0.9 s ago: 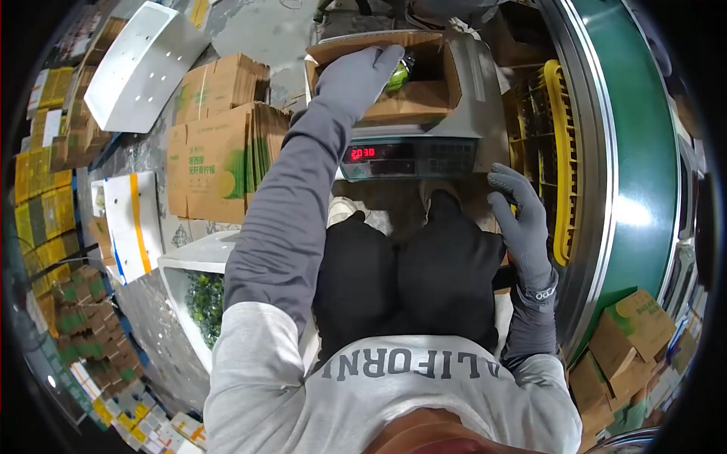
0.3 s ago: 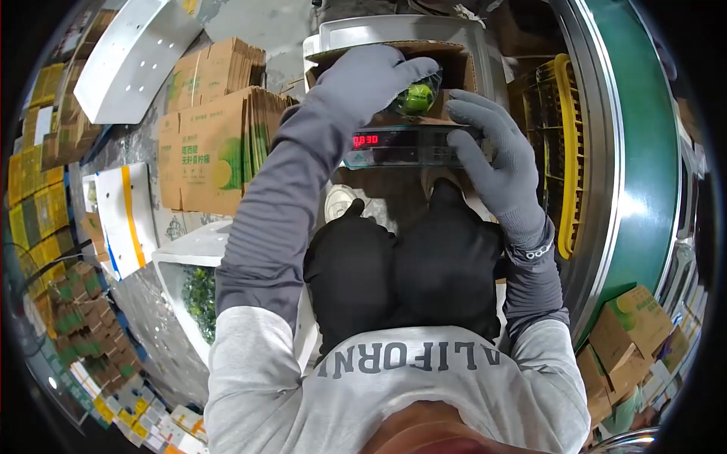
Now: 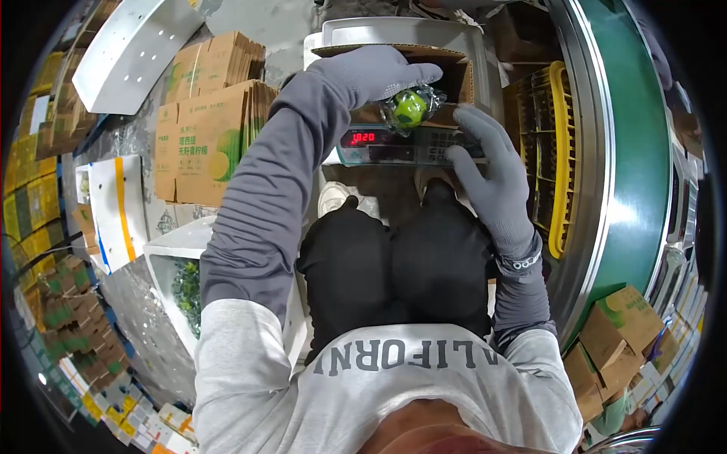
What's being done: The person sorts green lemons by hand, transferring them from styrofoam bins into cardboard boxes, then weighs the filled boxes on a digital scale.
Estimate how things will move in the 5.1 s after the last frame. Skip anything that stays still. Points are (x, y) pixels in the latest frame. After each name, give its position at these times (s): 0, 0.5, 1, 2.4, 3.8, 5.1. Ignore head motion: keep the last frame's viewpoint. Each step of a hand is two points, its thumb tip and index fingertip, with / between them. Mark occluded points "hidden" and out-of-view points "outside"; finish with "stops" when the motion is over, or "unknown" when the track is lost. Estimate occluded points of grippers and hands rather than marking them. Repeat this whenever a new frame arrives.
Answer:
open cardboard box of lemons: (415, 86) (401, 80) (401, 80) (368, 78) (664, 231) (657, 218)
plastic-wrapped green lemon: (410, 108) (423, 82) (423, 82) hidden hidden hidden
flat printed cardboard box: (199, 145) (199, 145) (199, 145) (199, 145) (199, 145) (168, 161)
left hand: (435, 73)/(406, 82) (419, 52)/(396, 32) (288, 96)/(281, 83) (314, 57)/(323, 32) (669, 244)/(653, 202) (183, 207)/(175, 192)
right hand: (456, 150)/(461, 110) (444, 145)/(462, 93) (460, 135)/(466, 95) (440, 58)/(438, 40) (665, 310)/(669, 293) (347, 190)/(333, 123)

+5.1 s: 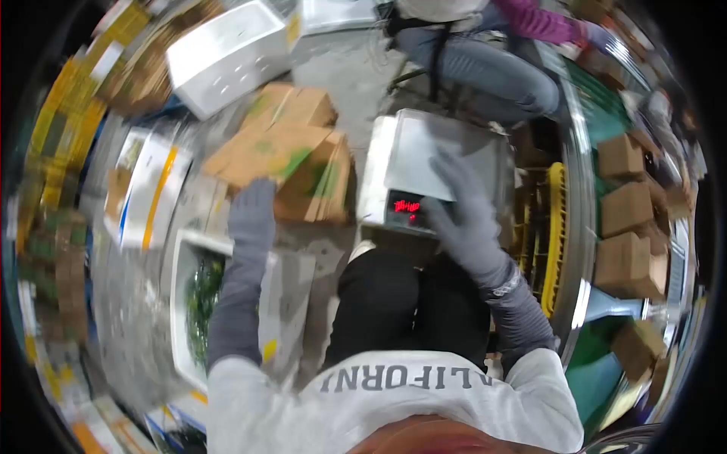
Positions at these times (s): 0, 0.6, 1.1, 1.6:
flat printed cardboard box: (268, 157) (433, 119) (493, 168) (528, 151)
left hand: (264, 198)/(265, 182) (260, 88)/(273, 80) (408, 94)/(407, 92) (450, 119)/(430, 93)
right hand: (433, 201)/(441, 160) (491, 136)/(507, 98) (425, 181)/(437, 147) (489, 135)/(490, 118)

